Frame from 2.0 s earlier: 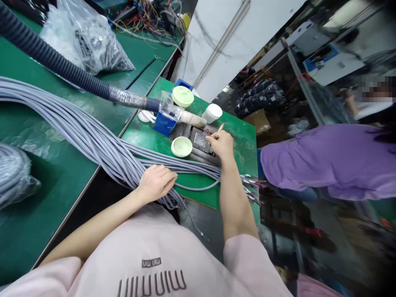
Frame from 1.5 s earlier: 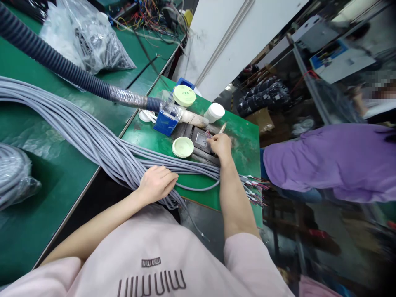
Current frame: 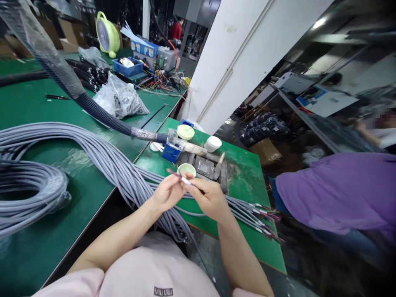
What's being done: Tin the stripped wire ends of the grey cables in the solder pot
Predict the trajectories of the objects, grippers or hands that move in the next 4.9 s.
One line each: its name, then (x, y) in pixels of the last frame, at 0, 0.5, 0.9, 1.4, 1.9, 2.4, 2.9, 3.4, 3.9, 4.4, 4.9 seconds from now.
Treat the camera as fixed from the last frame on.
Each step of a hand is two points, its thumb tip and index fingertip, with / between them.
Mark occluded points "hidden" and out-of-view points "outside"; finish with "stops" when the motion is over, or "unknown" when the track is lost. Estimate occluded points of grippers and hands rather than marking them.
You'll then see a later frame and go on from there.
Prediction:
grey cable with stripped wire ends: (196, 214) (196, 217) (197, 220) (197, 205) (205, 218) (231, 206) (220, 201) (231, 196) (227, 185) (241, 196) (234, 226)
left hand: (182, 177)/(186, 182) (181, 185)/(185, 186) (187, 195)/(191, 196) (186, 190)/(188, 193) (186, 183)/(189, 186) (178, 192)/(179, 189) (178, 193)/(180, 191) (178, 193)/(180, 191) (178, 193)/(181, 192) (178, 194)/(181, 191) (191, 191)/(190, 190)
right hand: (186, 186)/(183, 193) (191, 191)/(185, 188) (177, 183)/(176, 187) (189, 182)/(187, 187) (191, 200)/(183, 194) (204, 172)/(199, 172) (190, 168)/(187, 168) (207, 162)/(203, 163) (214, 158)/(211, 160) (220, 164)/(215, 164) (214, 200)/(210, 196)

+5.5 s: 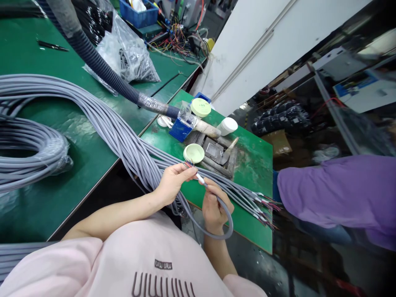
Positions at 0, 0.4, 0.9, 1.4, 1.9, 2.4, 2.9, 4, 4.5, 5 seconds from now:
grey cable with stripped wire ends: (230, 223) (229, 226) (227, 229) (202, 178) (201, 178) (200, 175) (228, 205) (231, 196) (229, 193) (251, 215)
left hand: (198, 169)/(194, 175) (197, 168)/(191, 177) (201, 172)/(193, 179) (197, 168)/(194, 173) (196, 168)/(193, 169) (196, 167)/(192, 169) (185, 168)/(187, 159) (183, 174)/(187, 172) stops
right hand: (210, 194)/(207, 188) (206, 195)/(204, 188) (202, 187)/(198, 166) (199, 179)/(192, 164) (198, 180)/(192, 163) (199, 178)/(191, 164) (206, 155)/(200, 152) (221, 148)/(219, 148) (219, 149)/(218, 149) (256, 179)/(250, 170)

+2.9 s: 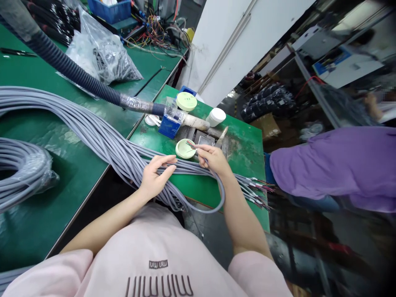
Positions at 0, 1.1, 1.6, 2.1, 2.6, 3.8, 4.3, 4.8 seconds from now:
grey cable with stripped wire ends: (222, 196) (226, 186) (224, 183) (244, 202) hidden hidden hidden hidden
grey cable with stripped wire ends: hidden hidden hidden hidden hidden (202, 195) (199, 191) (194, 189)
left hand: (176, 166)/(177, 157) (175, 172)/(180, 169) (175, 172)/(179, 169) (177, 173)/(179, 170) (187, 178)/(188, 171) (203, 183)/(200, 182) (189, 176)/(188, 174) (185, 168)/(181, 168)
right hand: (196, 150)/(190, 148) (211, 141)/(210, 140) (209, 141)/(209, 141) (246, 167)/(240, 159) (213, 229)/(210, 234) (196, 199)/(188, 194) (196, 193)/(187, 196) (191, 193)/(183, 195)

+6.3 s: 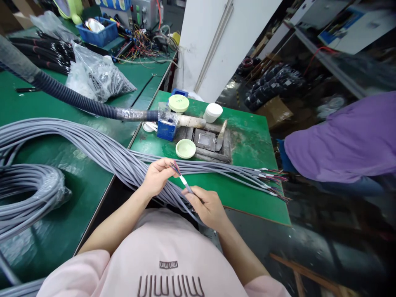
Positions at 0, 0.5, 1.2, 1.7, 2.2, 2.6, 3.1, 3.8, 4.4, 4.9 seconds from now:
grey cable with stripped wire ends: (189, 190) (200, 177) (220, 187) (217, 185) (225, 179) (224, 174) (226, 175) (217, 182) (224, 175) (223, 172)
left hand: (178, 169)/(174, 171) (191, 172)/(186, 173) (173, 168)/(175, 168) (174, 171)/(177, 172) stops
right hand: (188, 193)/(181, 195) (188, 173)/(182, 166) (192, 144)/(195, 152) (185, 146)/(186, 151) (200, 140)/(201, 144) (210, 138)/(211, 140) (207, 137)/(208, 141) (184, 146)/(187, 149) (208, 138)/(210, 141) (208, 138)/(210, 141)

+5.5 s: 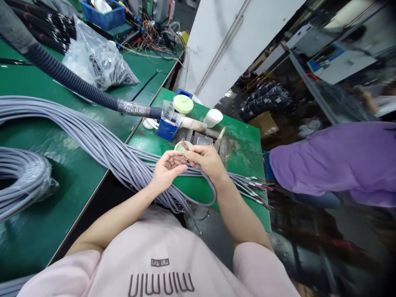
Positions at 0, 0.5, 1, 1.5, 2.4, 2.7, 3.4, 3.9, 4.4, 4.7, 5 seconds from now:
grey cable with stripped wire ends: (215, 195) (211, 195) (204, 199) (199, 195) (195, 192) (219, 194) (217, 169) (228, 166) (226, 154) (222, 151) (242, 171)
left hand: (186, 166)/(181, 156) (182, 158)/(179, 157) (192, 171)/(195, 167) (197, 178)/(194, 176) (186, 169)/(185, 171) (185, 171)/(188, 168) (170, 170)/(173, 167) stops
right hand: (183, 152)/(189, 162) (185, 158)/(180, 151) (194, 158)/(195, 145) (188, 153)/(190, 155) (193, 173)/(181, 165) (201, 170)/(196, 158) (195, 140)/(191, 143) (209, 136)/(204, 139) (218, 131)/(214, 135) (215, 130)/(212, 135) (225, 142)/(216, 141)

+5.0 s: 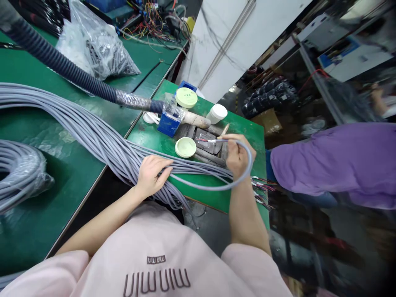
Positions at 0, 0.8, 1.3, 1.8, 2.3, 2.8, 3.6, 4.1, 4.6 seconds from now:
grey cable with stripped wire ends: (247, 172) (214, 238) (212, 258) (206, 253) (207, 254) (207, 247) (202, 234) (203, 229) (203, 222)
left hand: (170, 167)/(174, 163) (189, 194)/(193, 196) (210, 223)/(205, 223) (202, 206)/(197, 201) (201, 204)/(192, 209) (198, 202)/(191, 201) (195, 195)/(187, 194) (194, 190)/(187, 190) (191, 191)/(187, 191)
right hand: (230, 140)/(220, 139) (200, 215)/(199, 209) (204, 228)/(200, 238) (200, 218)/(201, 230) (198, 217)/(196, 216) (197, 203)/(197, 208) (196, 196)/(196, 200) (194, 191)/(194, 195) (191, 189)/(192, 192)

